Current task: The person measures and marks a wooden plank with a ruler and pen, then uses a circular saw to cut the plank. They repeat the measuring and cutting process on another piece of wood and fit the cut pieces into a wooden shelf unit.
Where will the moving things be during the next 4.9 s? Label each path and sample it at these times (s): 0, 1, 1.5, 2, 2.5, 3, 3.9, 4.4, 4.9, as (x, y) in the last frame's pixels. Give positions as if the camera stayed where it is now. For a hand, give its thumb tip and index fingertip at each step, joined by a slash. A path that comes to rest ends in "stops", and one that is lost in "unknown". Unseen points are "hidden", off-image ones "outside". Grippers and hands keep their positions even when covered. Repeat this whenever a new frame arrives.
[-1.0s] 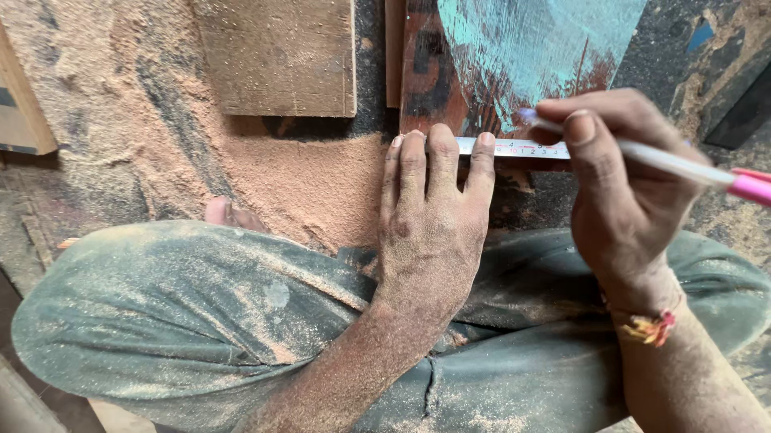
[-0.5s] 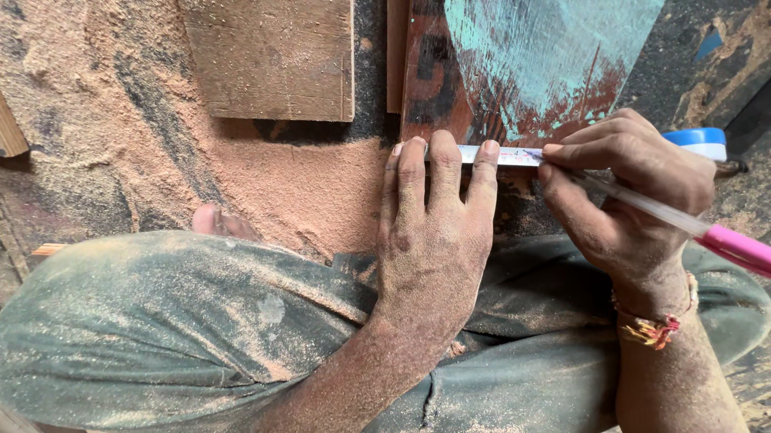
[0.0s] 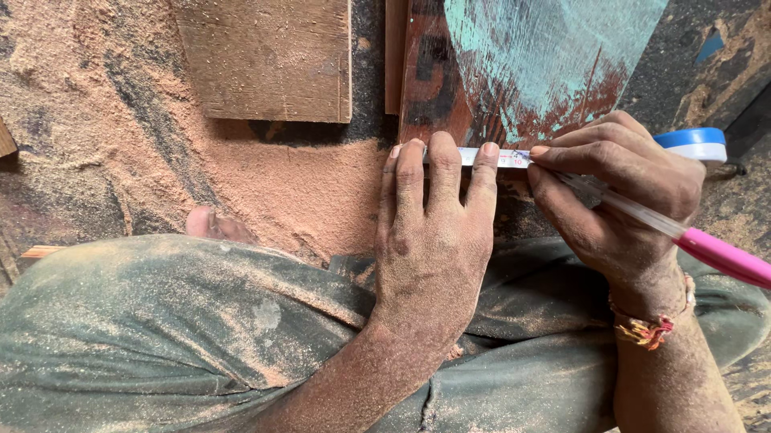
pen with pink cap: (660, 224) (660, 217) (662, 216) (663, 214) (660, 214) (670, 199) (590, 150) outside outside
blue and white tape measure: (518, 159) (519, 158) (520, 159) (519, 160) (517, 160) (548, 152) (528, 114) outside outside
left hand: (475, 200)/(486, 143) (472, 207)/(485, 143) (471, 208)/(484, 142) (471, 209)/(485, 145) (473, 210)/(485, 144) (466, 202)/(480, 138) (472, 165)/(471, 101) outside outside
right hand: (527, 164)/(542, 156) (530, 158)/(546, 154) (532, 158)/(546, 158) (533, 156)/(547, 156) (535, 157)/(548, 159) (609, 136)/(623, 128) (605, 114)/(579, 113) outside outside

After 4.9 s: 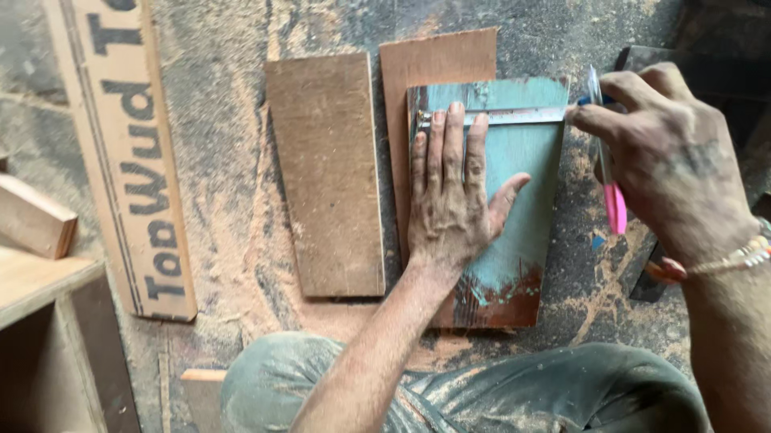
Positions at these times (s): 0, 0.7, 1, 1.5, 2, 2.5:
pen with pink cap: (605, 156) (604, 179) (609, 172) (594, 152) (620, 151) (618, 140)
blue and white tape measure: (525, 115) (521, 130) (528, 128) (524, 123) (510, 130) (510, 130)
right hand: (602, 136)/(577, 116) (594, 145)/(570, 126) (599, 149)/(581, 123) (538, 132)/(546, 104) (541, 114)/(541, 100) (525, 124)/(529, 116)

